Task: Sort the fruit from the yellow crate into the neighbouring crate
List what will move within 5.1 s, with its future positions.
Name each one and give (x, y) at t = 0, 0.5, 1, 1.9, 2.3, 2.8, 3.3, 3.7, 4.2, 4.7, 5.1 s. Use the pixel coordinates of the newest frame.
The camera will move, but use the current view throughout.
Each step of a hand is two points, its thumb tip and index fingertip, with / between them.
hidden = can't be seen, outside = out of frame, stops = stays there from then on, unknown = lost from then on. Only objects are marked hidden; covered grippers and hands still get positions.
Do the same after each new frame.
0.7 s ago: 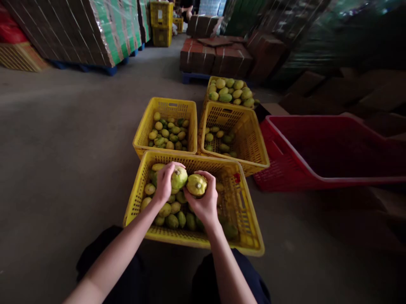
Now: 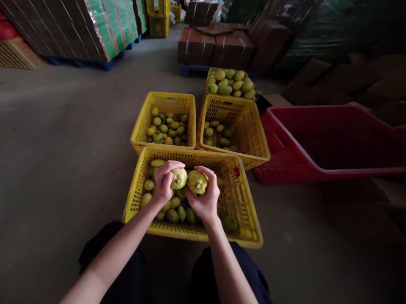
large wrinkled yellow lemon: (197, 182) (199, 180) (207, 183) (205, 181) (203, 180) (198, 183) (190, 187) stops
large green-yellow lemon: (179, 178) (180, 176) (187, 177) (186, 169) (184, 173) (178, 175) (174, 179) (170, 182) (164, 180) (166, 188) (165, 186)
left hand: (170, 172)/(185, 169) (172, 159)/(182, 167) (182, 161)/(189, 170) (181, 160)/(185, 155) (173, 159)/(180, 161) (167, 165)/(171, 164) unknown
right hand: (188, 185)/(197, 172) (193, 181)/(205, 165) (212, 170)/(207, 173) unknown

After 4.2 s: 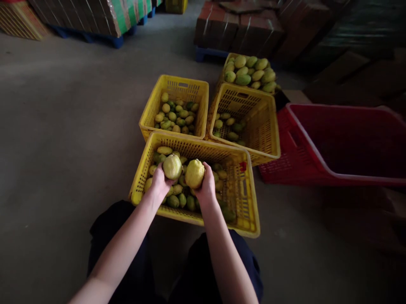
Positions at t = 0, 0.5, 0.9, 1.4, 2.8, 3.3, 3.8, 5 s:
large wrinkled yellow lemon: (195, 174) (196, 175) (196, 174) (193, 168) (204, 166) (200, 166) (199, 168) (198, 173)
large green-yellow lemon: (172, 166) (175, 173) (174, 171) (175, 162) (180, 161) (182, 162) (171, 162) (173, 163)
left hand: (167, 158)/(171, 156) (171, 159)/(178, 163) (167, 156)/(176, 158) (165, 155)/(174, 155) (184, 168)/(179, 151) (186, 170)/(182, 153) (162, 155)/(165, 150) (165, 153)/(176, 152)
right hand: (202, 161)/(196, 164) (206, 162)/(197, 165) (208, 163)/(197, 162) (200, 162)/(188, 166) (194, 170)/(207, 156) (191, 171)/(204, 157) (204, 160)/(199, 159) (204, 162)/(199, 162)

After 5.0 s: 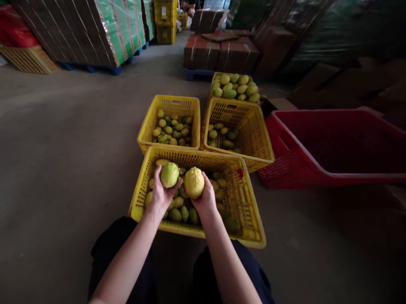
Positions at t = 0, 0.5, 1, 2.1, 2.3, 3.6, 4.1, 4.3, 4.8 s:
large wrinkled yellow lemon: (194, 182) (194, 184) (196, 186) (198, 186) (197, 186) (190, 181) (194, 179) (194, 174) (186, 175)
left hand: (162, 165)/(172, 164) (163, 168)/(173, 162) (164, 168)/(170, 163) (165, 173)/(173, 167) (163, 173)/(169, 167) (162, 170)/(168, 166) (166, 166)/(170, 162) (161, 162)/(168, 160) (156, 163)/(165, 165)
right hand: (200, 171)/(194, 172) (197, 171)/(193, 171) (200, 170)/(194, 170) (202, 176)/(196, 176) (202, 175)/(196, 175) (195, 173)/(190, 173) (195, 170)/(195, 169) (190, 176)/(199, 163) (178, 186)/(191, 167)

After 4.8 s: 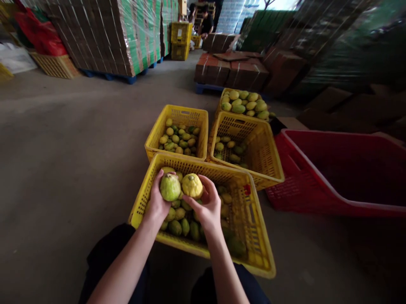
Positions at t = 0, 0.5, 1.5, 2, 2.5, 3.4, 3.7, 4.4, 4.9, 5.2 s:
large wrinkled yellow lemon: (192, 186) (206, 192) (216, 224) (253, 163) hidden hidden hidden hidden hidden hidden
pale yellow speckled lemon: hidden hidden hidden hidden (223, 211) (217, 187) (224, 186) stops
left hand: (162, 170)/(171, 173) (172, 176)/(181, 175) (158, 213)/(158, 211) (158, 208)/(158, 207) (159, 206)/(159, 202) unknown
right hand: (183, 196)/(197, 178) (216, 183)/(206, 179) (220, 205)/(214, 213) (260, 159)/(250, 160) (220, 205)/(221, 199) (217, 182)/(214, 184) (215, 182)/(222, 183) (215, 185)/(223, 185) stops

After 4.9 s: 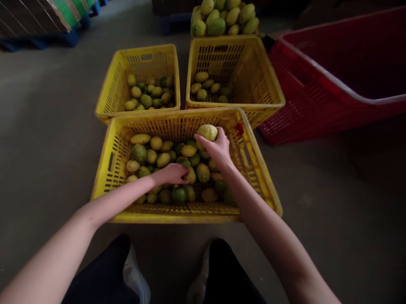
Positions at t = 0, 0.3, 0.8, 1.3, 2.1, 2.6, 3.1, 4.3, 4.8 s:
pale yellow speckled lemon: (207, 134) (207, 135) (203, 139) (176, 132) (183, 135) (178, 147) (180, 142) (184, 136) (185, 137)
round green lemon: (180, 195) (188, 195) (178, 174) (94, 114) (89, 120) (109, 135) (125, 130) (81, 118) (71, 120)
left hand: (189, 185)/(185, 183) (181, 206)/(186, 193) (183, 186)/(184, 176) (165, 143)/(159, 127) (165, 146)/(158, 127) (155, 129)/(162, 140) (151, 128)/(162, 137) (167, 150)/(154, 129) (166, 154)/(158, 130)
right hand: (195, 135)/(208, 132) (195, 136)/(207, 132) (192, 141)/(204, 134) (168, 140)/(177, 121) (171, 143)/(183, 126) (176, 133)/(175, 135) (183, 132)/(180, 136) (172, 145)/(190, 127) (173, 146)/(191, 128)

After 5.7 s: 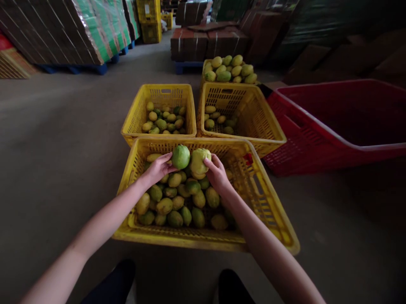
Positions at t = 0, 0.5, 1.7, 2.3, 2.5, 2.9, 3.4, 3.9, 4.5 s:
pale yellow speckled lemon: (200, 161) (196, 160) (197, 168) (198, 170) (197, 171) (197, 170) (197, 170) (200, 160) (201, 160)
round green lemon: (181, 156) (176, 158) (178, 165) (179, 170) (179, 170) (179, 170) (179, 168) (178, 159) (180, 160)
left hand: (173, 155)/(175, 153) (175, 151)/(179, 152) (174, 157)/(182, 160) (177, 160)/(183, 164) (177, 160)/(183, 165) (176, 160)/(183, 165) (176, 160)/(183, 164) (185, 170)/(176, 151) (185, 171)/(182, 151)
right hand: (204, 158)/(204, 157) (204, 156)/(201, 157) (199, 157)/(191, 165) (198, 158)/(193, 166) (198, 159)/(193, 165) (197, 159)/(192, 166) (197, 159)/(192, 166) (191, 168)/(203, 153) (191, 169)/(208, 155)

